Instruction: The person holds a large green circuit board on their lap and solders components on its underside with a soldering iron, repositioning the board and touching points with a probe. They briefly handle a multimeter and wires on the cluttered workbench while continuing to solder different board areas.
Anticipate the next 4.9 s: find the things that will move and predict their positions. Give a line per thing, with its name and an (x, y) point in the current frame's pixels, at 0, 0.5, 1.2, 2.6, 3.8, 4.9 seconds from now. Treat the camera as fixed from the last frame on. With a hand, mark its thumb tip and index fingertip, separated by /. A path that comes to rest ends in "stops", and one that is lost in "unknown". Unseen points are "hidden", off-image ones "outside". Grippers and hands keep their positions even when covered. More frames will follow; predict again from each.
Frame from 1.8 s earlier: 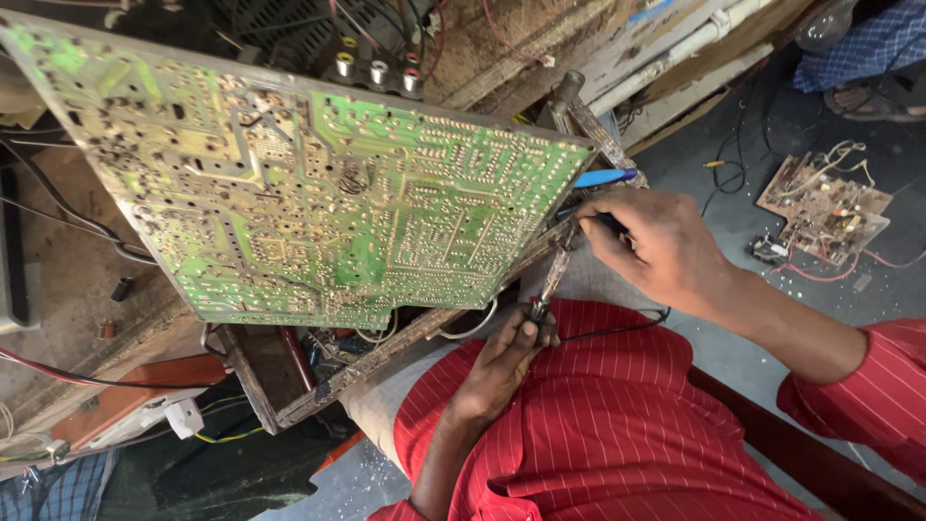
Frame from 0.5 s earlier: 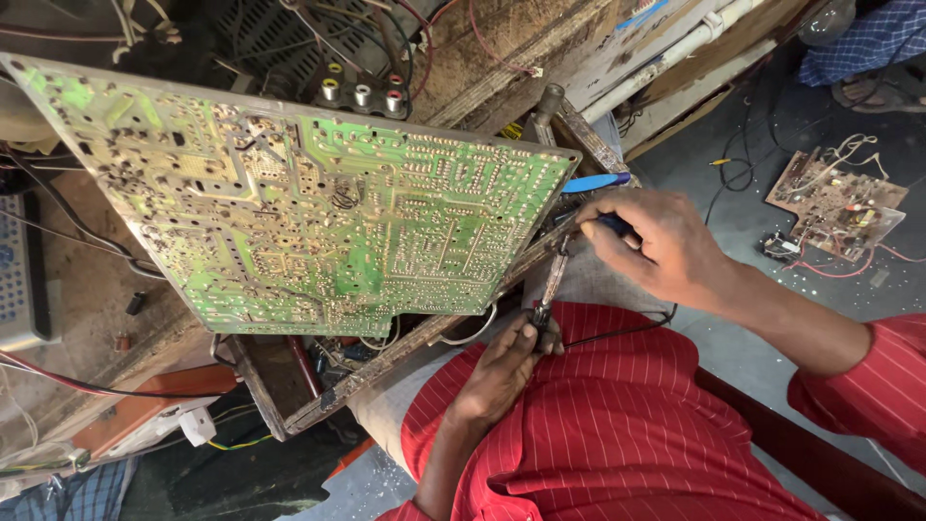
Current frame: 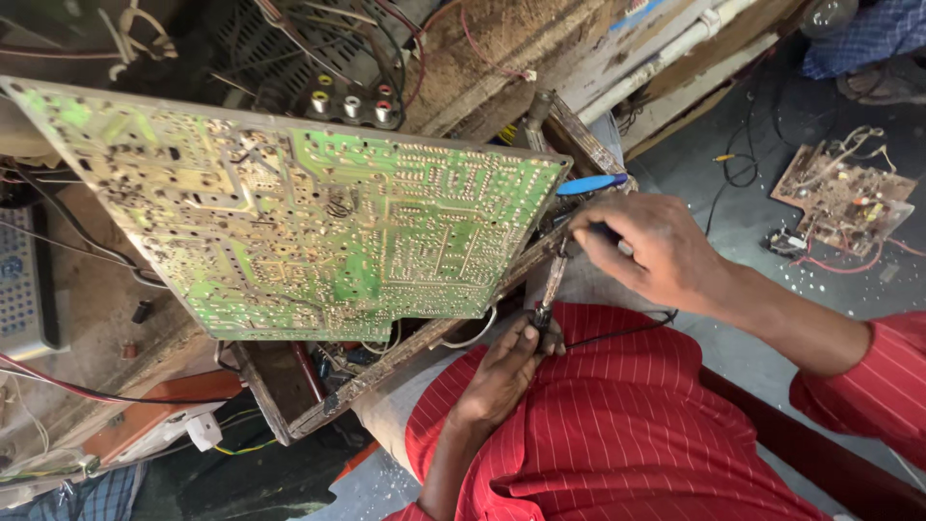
soldering iron with black handle: (544, 313) (543, 310) (548, 321) (551, 332) (703, 186) outside
small dark-handled scraping tool: (602, 232) (605, 235) (622, 231) (654, 172) hidden hidden
left hand: (533, 329)/(553, 330) (534, 331)/(549, 320) (551, 351)/(552, 336) (545, 344)/(561, 328) (712, 387)/(649, 269) outside
right hand: (577, 243)/(578, 228) (580, 238)/(579, 221) (589, 239)/(589, 226) (614, 163)/(620, 160) (713, 249)/(741, 179) outside

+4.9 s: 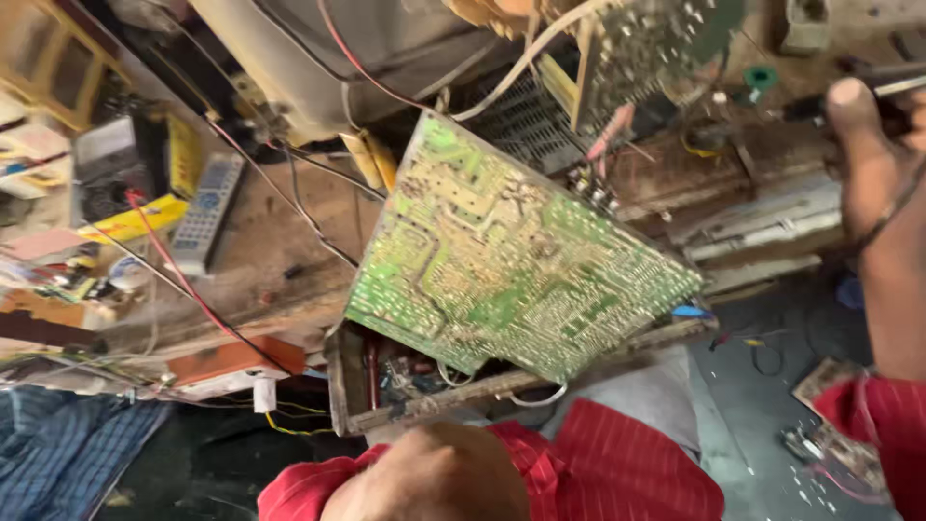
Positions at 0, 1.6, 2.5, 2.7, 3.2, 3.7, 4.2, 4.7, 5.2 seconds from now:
soldering iron with black handle: (810, 107) hidden (584, 399) (581, 399) (571, 404) (551, 404) (559, 398) (635, 326) (637, 331)
left hand: outside (458, 398)/(425, 352) (445, 399)/(428, 354) stops

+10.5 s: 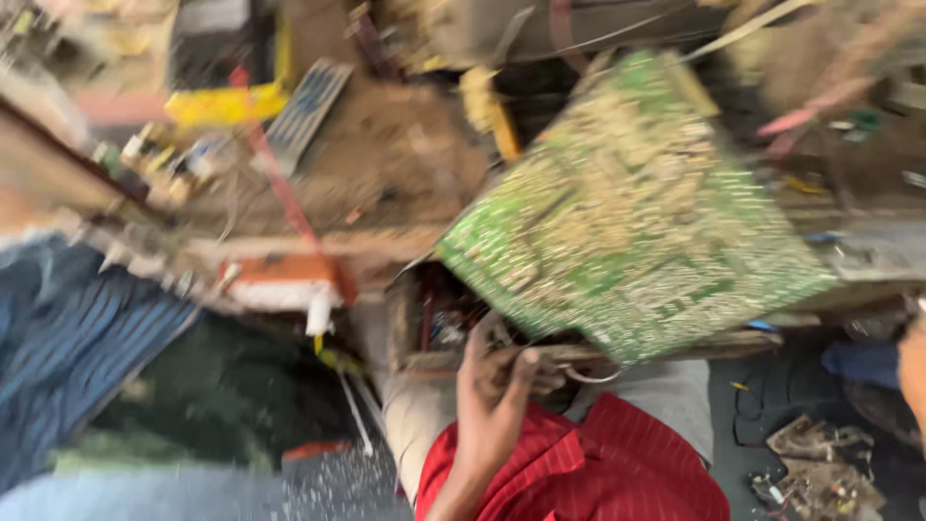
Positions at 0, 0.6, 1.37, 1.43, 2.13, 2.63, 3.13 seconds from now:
soldering iron with black handle: hidden (925, 288) (842, 288) (834, 288) (732, 288) (712, 271) (635, 291)
left hand: (530, 355)/(501, 310) (512, 345)/(485, 318) (529, 344)/(503, 312) (531, 343)/(506, 309) (525, 346)/(500, 299) (518, 351)/(489, 301) (516, 352)/(489, 301)

